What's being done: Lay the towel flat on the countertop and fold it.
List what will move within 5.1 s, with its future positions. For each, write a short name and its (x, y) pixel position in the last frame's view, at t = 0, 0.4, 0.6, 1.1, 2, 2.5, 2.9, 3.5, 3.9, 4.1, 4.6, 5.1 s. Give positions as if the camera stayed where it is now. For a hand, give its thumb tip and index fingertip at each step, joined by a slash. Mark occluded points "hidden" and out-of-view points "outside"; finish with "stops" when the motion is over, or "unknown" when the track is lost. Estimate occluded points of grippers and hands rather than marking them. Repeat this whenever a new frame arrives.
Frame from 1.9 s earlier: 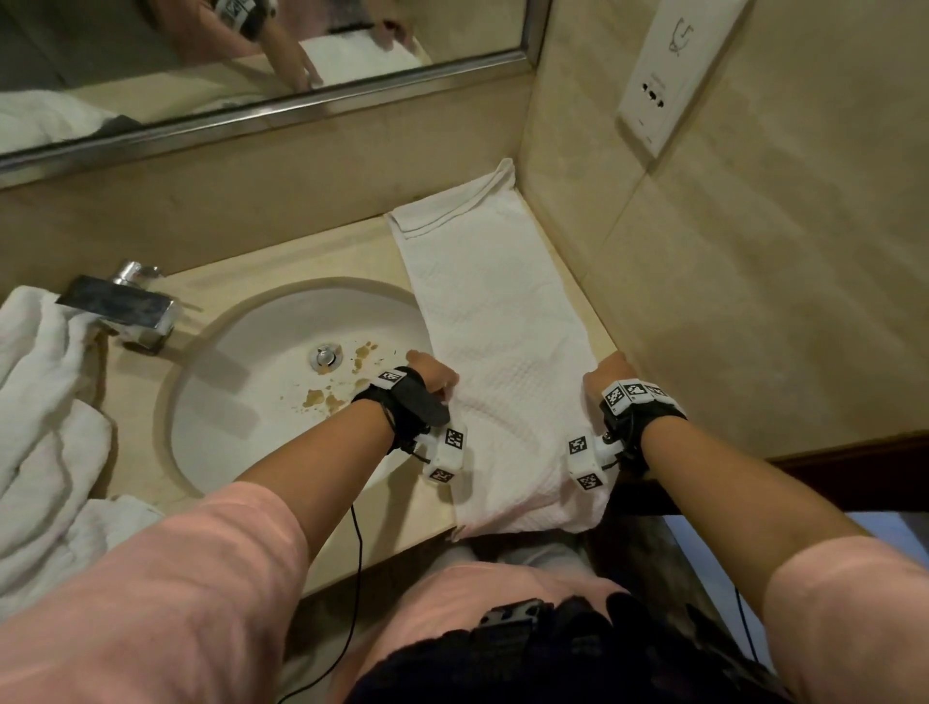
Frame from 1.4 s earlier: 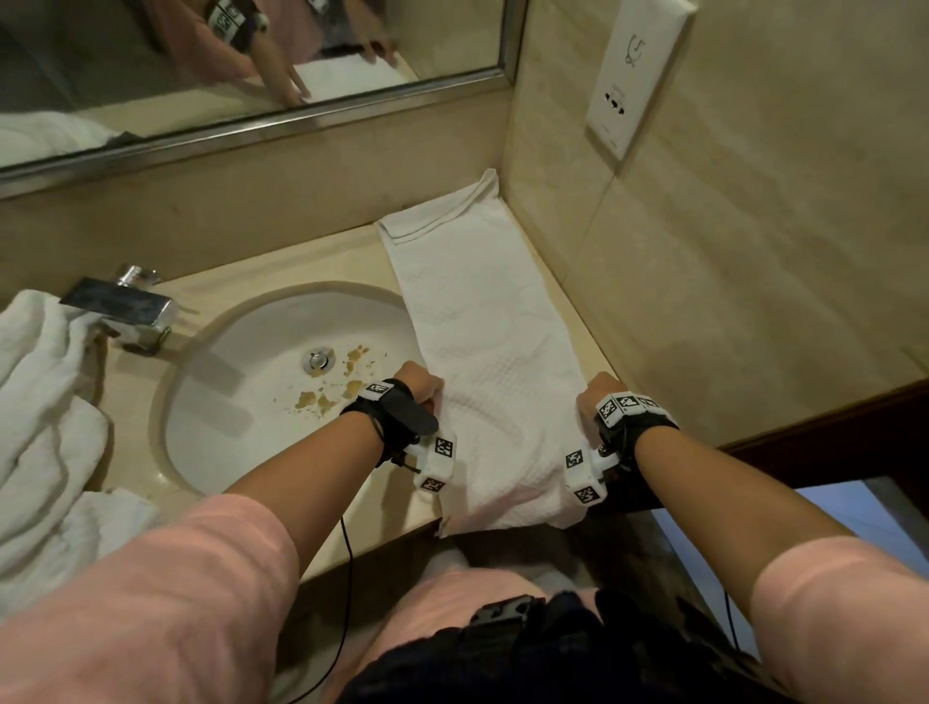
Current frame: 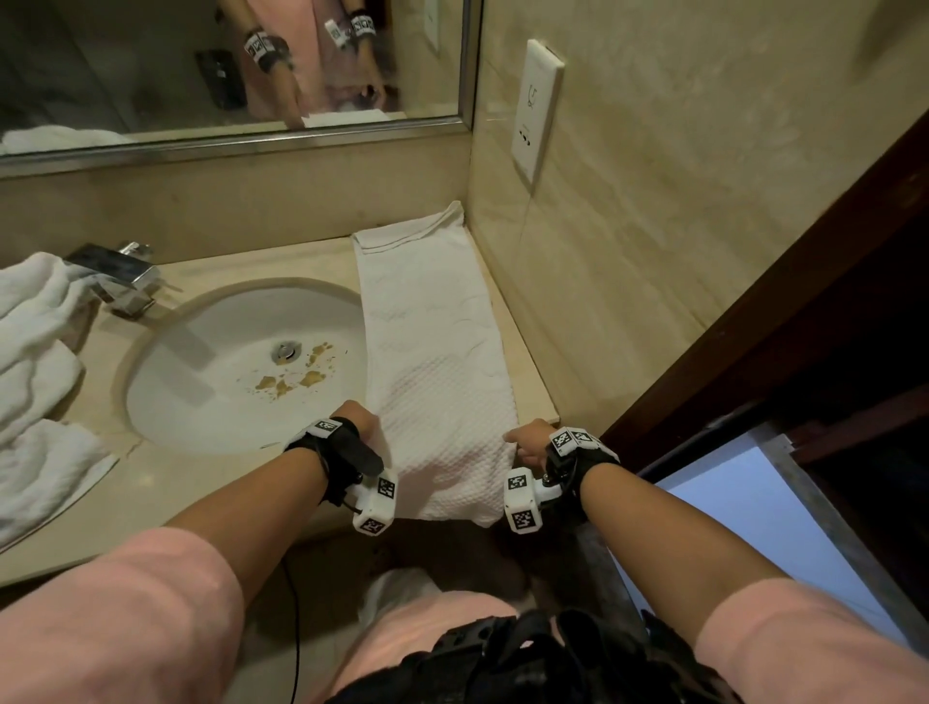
left hand: (382, 428)/(365, 433) (379, 436)/(370, 445) (372, 441)/(367, 451) (364, 437)/(358, 454) (370, 450)/(354, 455) (363, 463)/(360, 472) (368, 459)/(366, 462) (351, 326)/(357, 332) (353, 237)/(348, 240) (364, 235)/(358, 225) (370, 251)/(370, 230) (366, 252)/(366, 245)
right hand: (501, 440)/(511, 443) (493, 446)/(509, 449) (491, 450)/(506, 453) (505, 444)/(511, 447) (515, 431)/(510, 454) (520, 454)/(524, 466) (524, 446)/(528, 450) (507, 365)/(506, 368) (477, 279)/(475, 280) (469, 258)/(475, 257) (451, 243)/(464, 238) (439, 245)/(440, 233)

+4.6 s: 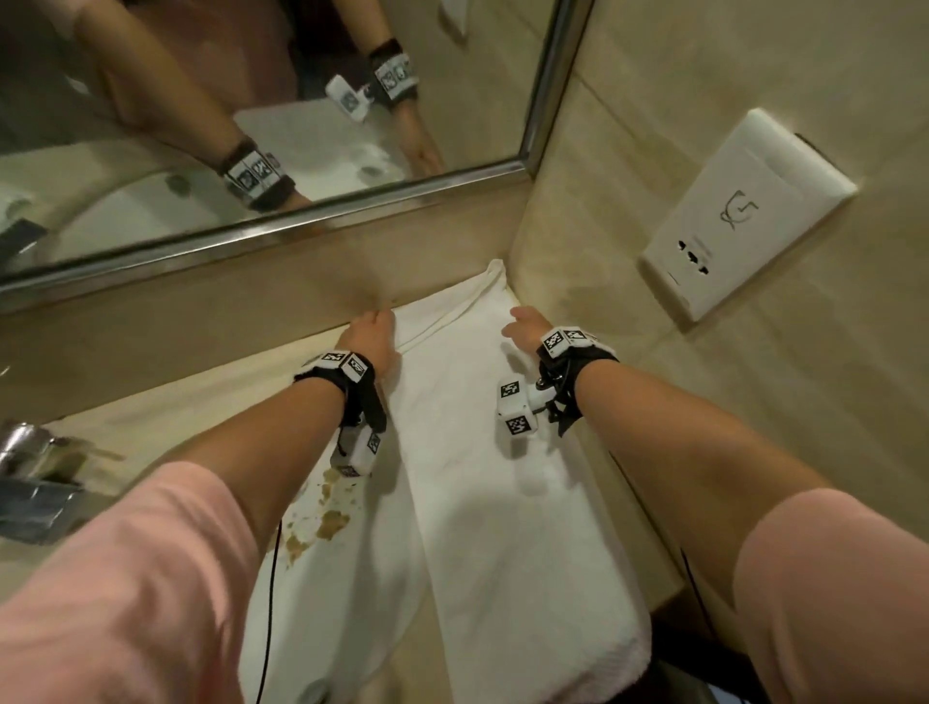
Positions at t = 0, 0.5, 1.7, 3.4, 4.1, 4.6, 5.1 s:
white textured hand towel: (501, 486) (506, 483) (497, 490) (505, 506) (491, 485) (513, 537) (517, 544)
left hand: (394, 351)/(387, 315) (387, 351)/(385, 340) (395, 340)/(400, 324) outside outside/(488, 695) outside outside
right hand: (507, 333)/(517, 316) (480, 323)/(485, 312) (503, 343)/(498, 344) (638, 693)/(638, 664) (629, 674)/(624, 640) outside outside

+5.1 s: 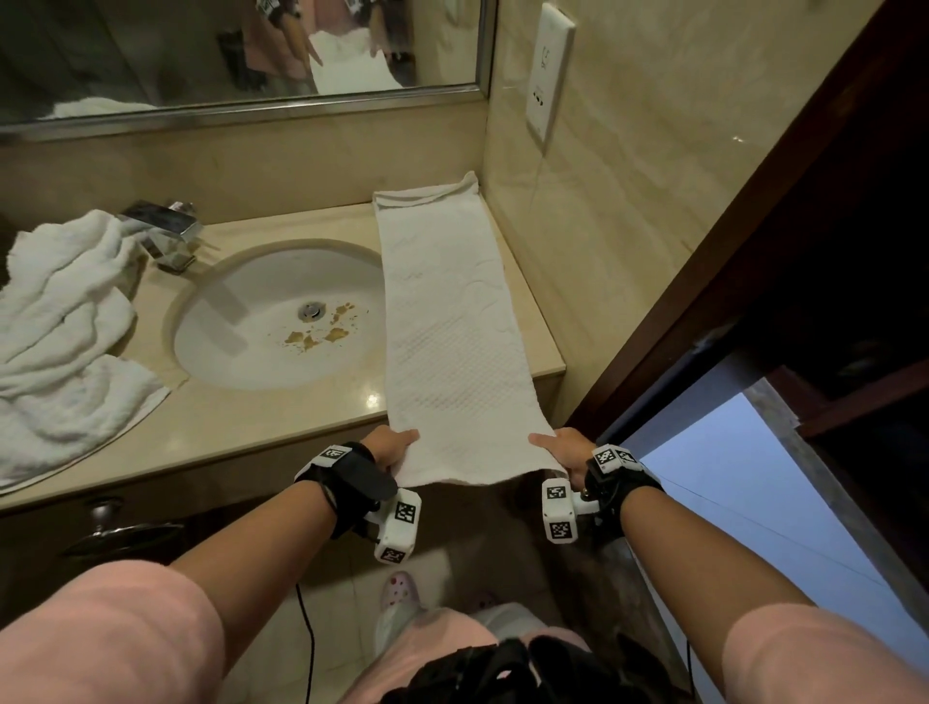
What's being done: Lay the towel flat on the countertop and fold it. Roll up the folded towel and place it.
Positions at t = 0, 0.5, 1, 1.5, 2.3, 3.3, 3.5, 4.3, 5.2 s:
white textured hand towel: (453, 337) (452, 319) (453, 309) (452, 310) (455, 317) (452, 310) (451, 312) (447, 304) (445, 299)
left hand: (418, 432)/(417, 454) (406, 413)/(385, 392) (398, 404)/(409, 382) (401, 390)/(398, 406) (389, 434)/(419, 427) (461, 435)/(444, 401) (469, 419)/(443, 403) (441, 425)/(439, 387) (435, 402)/(440, 400)
right hand: (528, 438)/(534, 453) (544, 419)/(540, 415) (544, 392)/(540, 376) (534, 390)/(534, 388) (541, 416)/(538, 416) (549, 427)/(555, 428) (541, 420)/(546, 429) (504, 407)/(509, 395) (525, 411)/(523, 391)

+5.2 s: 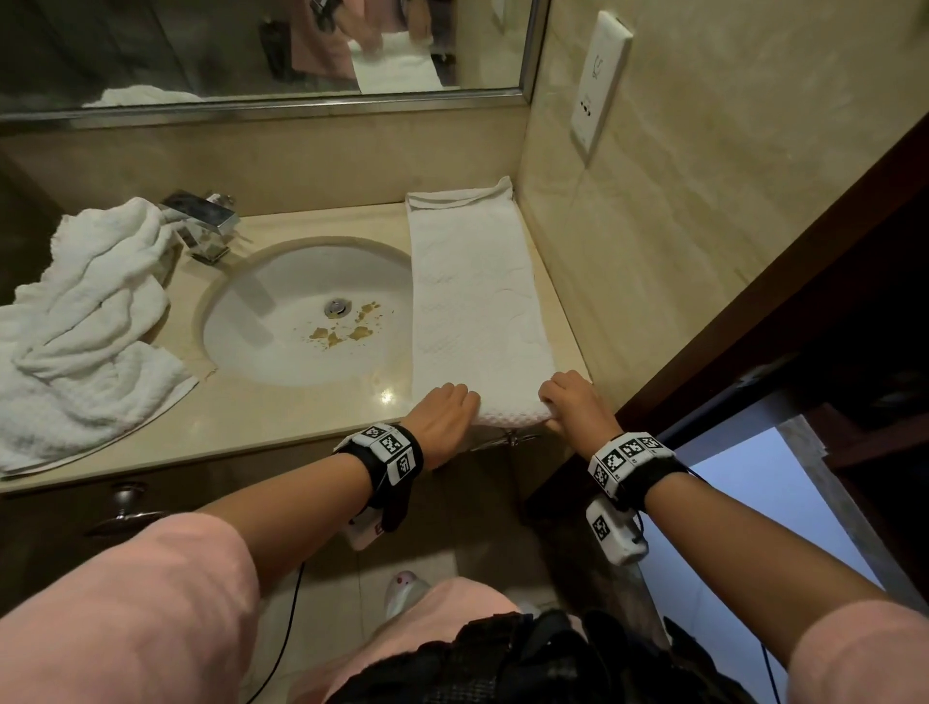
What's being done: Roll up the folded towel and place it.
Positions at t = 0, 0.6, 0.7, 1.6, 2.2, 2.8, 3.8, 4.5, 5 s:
white textured hand towel: (476, 309) (482, 309) (481, 309) (483, 304) (482, 302) (472, 284) (483, 290) stops
left hand: (459, 415)/(464, 412) (485, 425)/(479, 403) (482, 427)/(476, 400) (467, 408)/(469, 387) (494, 421)/(484, 382) (488, 386)/(480, 369) (498, 394)/(497, 370) (488, 383)/(493, 352) (492, 377)/(493, 352)
right hand: (550, 429)/(549, 408) (540, 426)/(526, 399) (531, 429)/(523, 399) (536, 410)/(529, 391) (525, 410)/(531, 396) (519, 389)/(516, 367) (526, 389)/(531, 377) (521, 389)/(520, 359) (532, 376)/(522, 352)

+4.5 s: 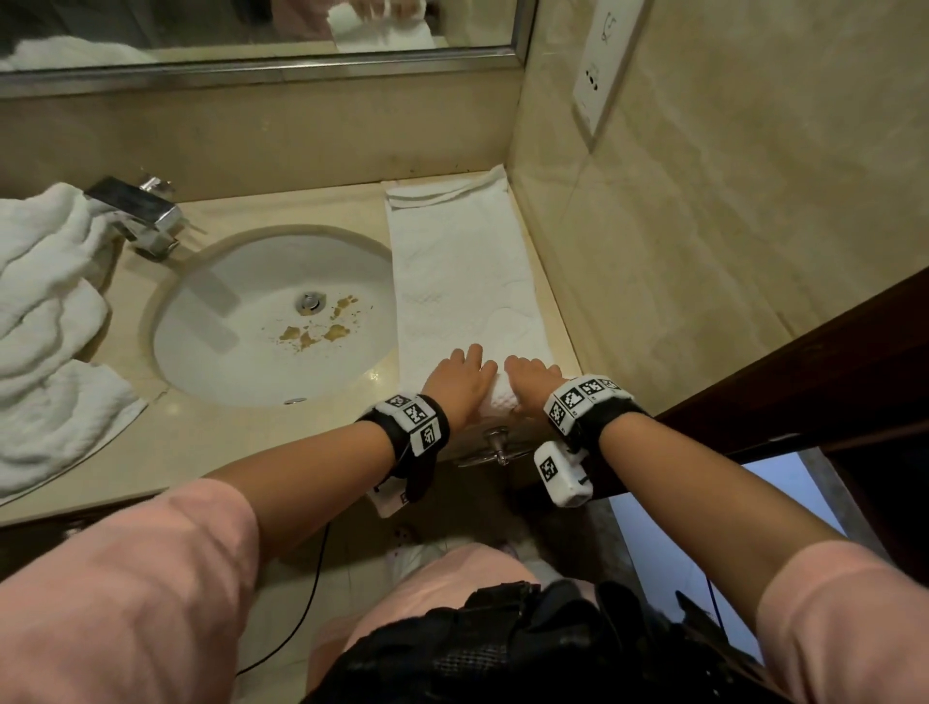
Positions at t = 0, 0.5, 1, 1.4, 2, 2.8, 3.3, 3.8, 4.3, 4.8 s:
white textured hand towel: (466, 296) (468, 294) (466, 292) (466, 295) (467, 295) (466, 289) (463, 286) (460, 279) (461, 276) (469, 274)
left hand: (476, 406)/(481, 370) (479, 400)/(481, 369) (469, 386)/(478, 362) (475, 409)/(477, 378) (454, 386)/(481, 365) (460, 385)/(473, 362) (462, 373)/(479, 343) (443, 369)/(467, 349) (445, 355)/(455, 352) (450, 350)/(467, 338)
right hand: (513, 410)/(512, 374) (525, 396)/(514, 368) (515, 400)/(509, 369) (517, 400)/(509, 369) (514, 395)/(509, 369) (516, 391)/(503, 365) (522, 405)/(513, 366) (512, 365)/(507, 355) (515, 358)/(511, 355) (520, 368)/(491, 322)

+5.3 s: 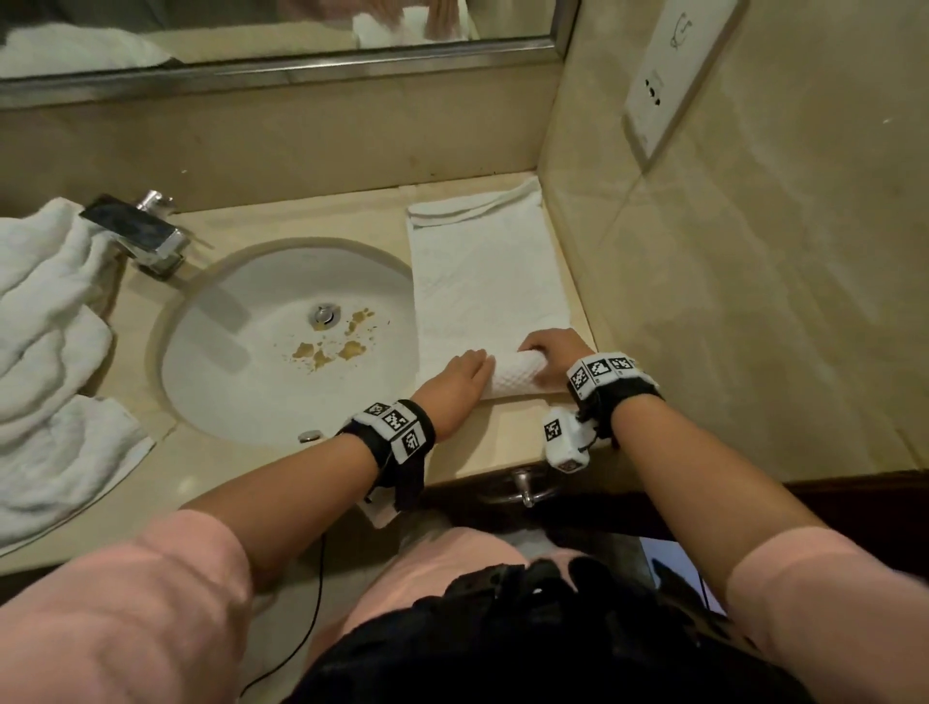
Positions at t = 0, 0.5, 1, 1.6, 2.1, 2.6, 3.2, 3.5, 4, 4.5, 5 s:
white textured hand towel: (488, 293) (488, 286) (485, 279) (485, 275) (485, 264) (487, 263) (481, 256) (482, 256) (483, 250) (483, 245) (481, 237)
left hand: (476, 386)/(494, 352) (473, 364)/(489, 337) (445, 377)/(461, 348) (471, 347)/(479, 326) (478, 340)/(495, 305) (471, 328)/(490, 308) (470, 315)/(478, 290) (479, 303)/(478, 283) (456, 311)/(467, 272) (472, 286)/(472, 264) (454, 299)/(458, 273)
right hand: (540, 378)/(523, 354) (539, 372)/(519, 343) (526, 350)/(514, 339) (535, 354)/(521, 328) (525, 327)/(515, 306) (521, 358)/(517, 303) (518, 312)/(512, 297) (524, 320)/(510, 279) (517, 295)/(502, 266) (517, 288)/(506, 253) (506, 272)/(500, 247)

